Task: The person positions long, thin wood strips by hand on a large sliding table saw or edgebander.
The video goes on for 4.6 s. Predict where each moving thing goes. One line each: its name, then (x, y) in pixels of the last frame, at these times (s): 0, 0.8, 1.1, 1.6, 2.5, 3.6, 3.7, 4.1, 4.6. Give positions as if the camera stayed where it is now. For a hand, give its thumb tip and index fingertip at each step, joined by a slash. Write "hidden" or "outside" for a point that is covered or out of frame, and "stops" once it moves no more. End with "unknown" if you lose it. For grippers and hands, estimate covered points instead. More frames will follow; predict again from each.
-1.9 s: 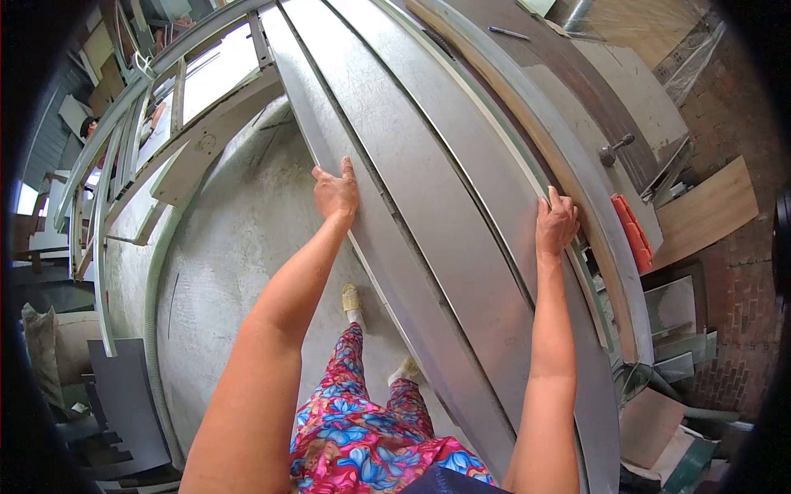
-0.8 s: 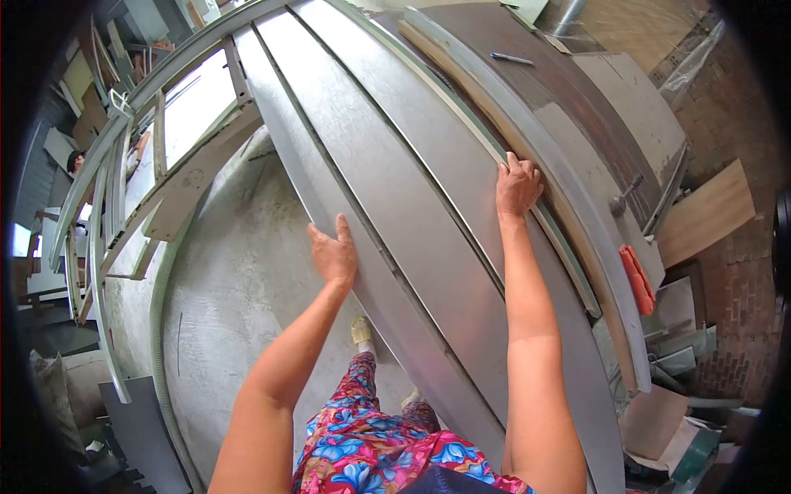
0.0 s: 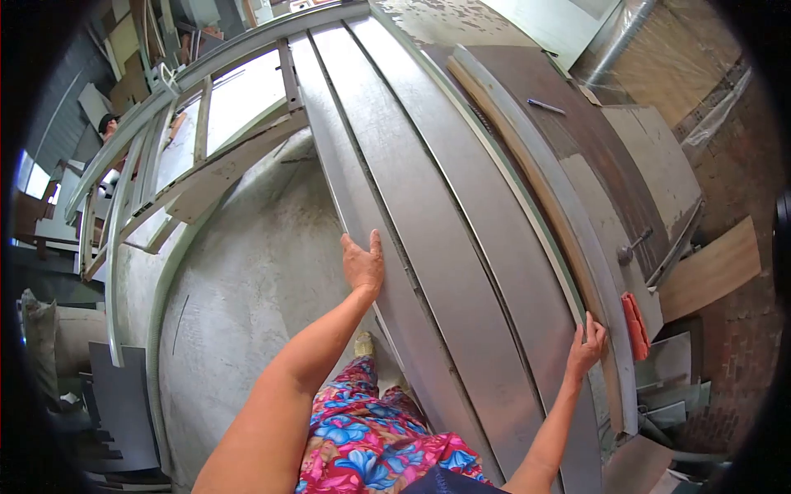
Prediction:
long thin pale green wood strip: (465, 111) (460, 102) (450, 96) (444, 86) (427, 68) (396, 29) (395, 29) (388, 25) (379, 15)
metal sliding saw table with crosscut frame: (423, 222) (419, 212) (421, 207) (421, 202) (406, 182) (381, 127) (381, 127) (375, 117) (376, 112)
left hand: (376, 232)/(345, 236) (373, 223)/(344, 228) (371, 219)/(344, 225) (371, 217)/(342, 223) (370, 224)/(337, 205) (444, 92)/(452, 86) (442, 92)/(449, 85) (390, 81)/(396, 67) (385, 76)/(388, 65)
right hand: (580, 324)/(590, 313) (563, 286)/(572, 274) (552, 265)/(561, 252) (528, 215)/(536, 204) (492, 156)/(498, 142) (446, 80)/(452, 70) (444, 80)/(451, 73) (432, 78)/(439, 69) (406, 42)/(409, 44)

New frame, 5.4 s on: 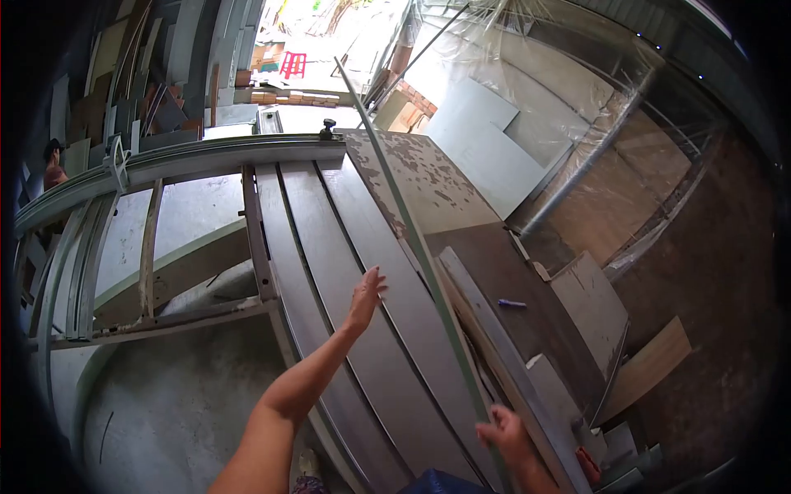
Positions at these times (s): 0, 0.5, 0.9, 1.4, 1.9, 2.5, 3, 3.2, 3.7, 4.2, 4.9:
long thin pale green wood strip: (418, 241) (467, 450) (464, 483) outside outside outside outside outside outside outside outside
metal sliding saw table with crosscut frame: (377, 346) (377, 346) (377, 346) (432, 479) (449, 470) (444, 474) outside outside outside outside outside
left hand: (378, 275)/(379, 267) (491, 488)/(483, 477) unknown
right hand: (476, 425)/(477, 423) outside unknown

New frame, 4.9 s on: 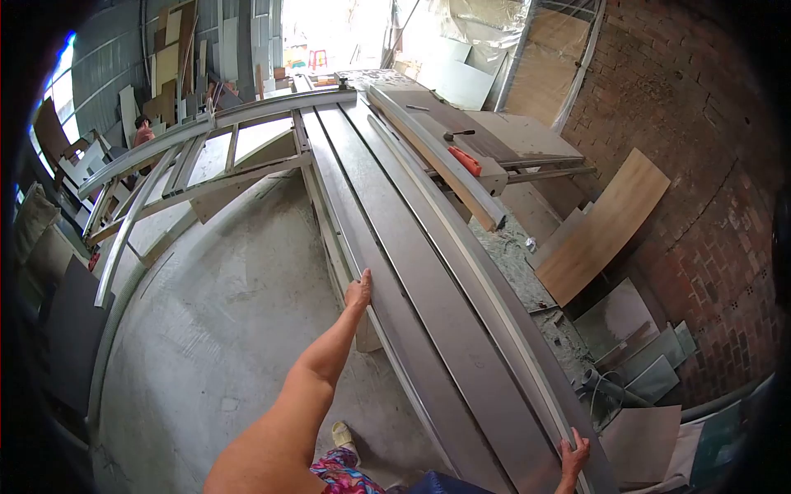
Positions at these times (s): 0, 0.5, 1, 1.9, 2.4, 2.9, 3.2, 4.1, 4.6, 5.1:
long thin pale green wood strip: (460, 253) (482, 280) (496, 304) (502, 322) (499, 318) (501, 319) (504, 313) (503, 308) (498, 301) (504, 305)
metal sliding saw table with crosscut frame: (408, 257) (420, 276) (430, 298) (434, 319) (442, 319) stops
left hand: (366, 269)/(364, 287) (378, 293)/(374, 312) (388, 324)/(382, 336) (403, 363)/(397, 375) (463, 383)/(453, 358) (509, 367)/(515, 339) (515, 362)/(522, 337) (512, 355)/(517, 333) (505, 342)/(510, 319) (505, 339)/(509, 316)
right hand: (564, 443)/(575, 431) (572, 463)/(583, 453) (582, 483)/(590, 473) outside (568, 486)/(578, 477) (559, 470)/(569, 464) (562, 469)/(572, 464) (560, 466)/(570, 462) (556, 456)/(566, 449) (558, 453)/(568, 446)

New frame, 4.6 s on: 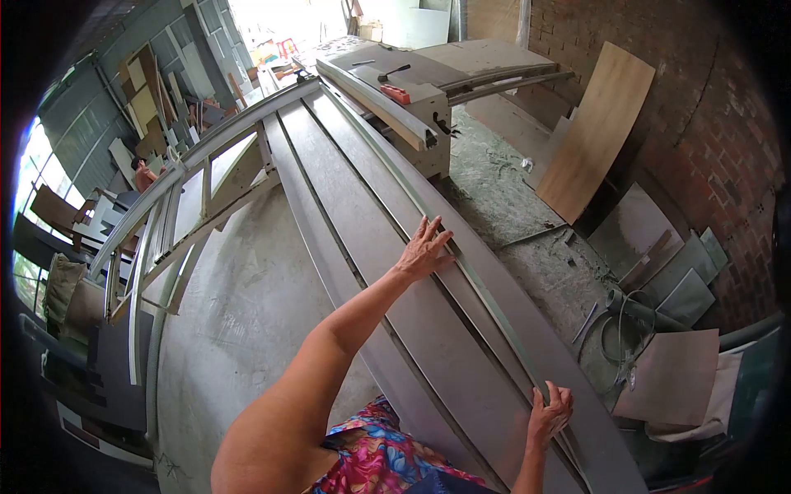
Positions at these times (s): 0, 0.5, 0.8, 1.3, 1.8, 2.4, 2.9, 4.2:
long thin pale green wood strip: (423, 215) (430, 217) (433, 216) (476, 254) (476, 248) (432, 200) stops
left hand: (451, 259)/(451, 233) (452, 257)/(451, 231) (447, 252)/(446, 228) (447, 238)/(450, 217) (452, 241)/(451, 218) (454, 243)/(451, 215) (455, 241)/(449, 210) (323, 229)/(297, 232)
right hand: (538, 394)/(549, 385) (539, 390)/(552, 381) (538, 383)/(549, 373) (547, 378)/(558, 370) (552, 373)/(562, 364) (561, 392)/(569, 373) (560, 388)/(569, 372) (561, 383)/(569, 373)

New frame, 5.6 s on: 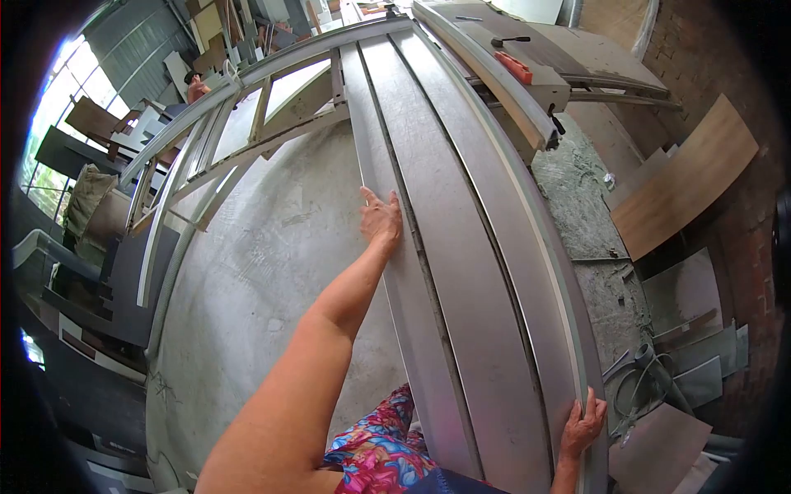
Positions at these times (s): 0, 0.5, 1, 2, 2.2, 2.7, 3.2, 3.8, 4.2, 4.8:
long thin pale green wood strip: (517, 185) (498, 151) (475, 122) (441, 72) (436, 65) (431, 51) (420, 42) (410, 30) (408, 30) (393, 15)
metal sliding saw table with crosscut frame: (451, 216) (457, 200) (460, 189) (450, 162) (446, 158) (432, 143) (428, 132) (417, 119) (416, 115) (409, 104)
left hand: (394, 194)/(360, 190) (392, 182)/(359, 178) (390, 169)/(358, 166) (382, 128)/(354, 127) (378, 119)/(352, 118) (372, 100)/(348, 100) (366, 83)/(344, 82) (361, 71)/(341, 70) (359, 66)/(340, 65) (357, 63)/(340, 61)
right hand: (578, 403)/(591, 390) (567, 330)/(578, 313) (540, 246)/(550, 229) (482, 133)/(491, 123) (471, 115)/(480, 106) (456, 83)/(463, 77) (441, 64)/(447, 59) (426, 48)/(432, 41) (434, 56)/(438, 47) (405, 29)/(407, 22)

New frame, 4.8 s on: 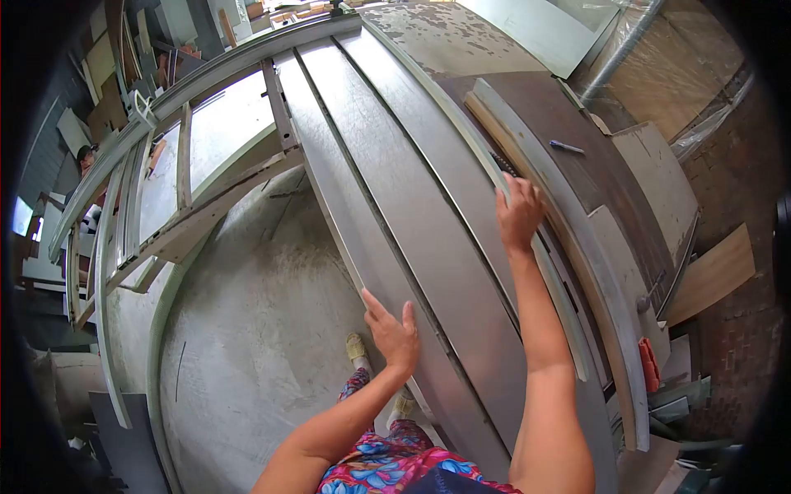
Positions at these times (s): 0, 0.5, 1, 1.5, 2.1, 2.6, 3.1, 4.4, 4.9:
long thin pale green wood strip: (467, 130) (435, 87) (417, 76) (420, 76) (421, 74) (417, 67) (410, 59) (410, 59) (413, 21)
metal sliding saw table with crosscut frame: (435, 253) (413, 212) (404, 198) (398, 187) (405, 206) (397, 193) (400, 193) stops
left hand: (410, 305)/(362, 292) (407, 303)/(358, 279) (405, 306)/(355, 278) (406, 310)/(361, 282) (401, 322)/(368, 282) (394, 312)/(375, 270) (391, 311)/(378, 272) (390, 297)/(376, 260) (391, 295)/(378, 259)
right hand: (501, 193)/(508, 176) (472, 128)/(475, 132) (452, 115)/(457, 114) (433, 87)/(435, 90) (444, 100)/(445, 89) (432, 79)/(432, 76) (422, 72)/(426, 62) (420, 71)/(424, 66) (413, 21)/(419, 25)

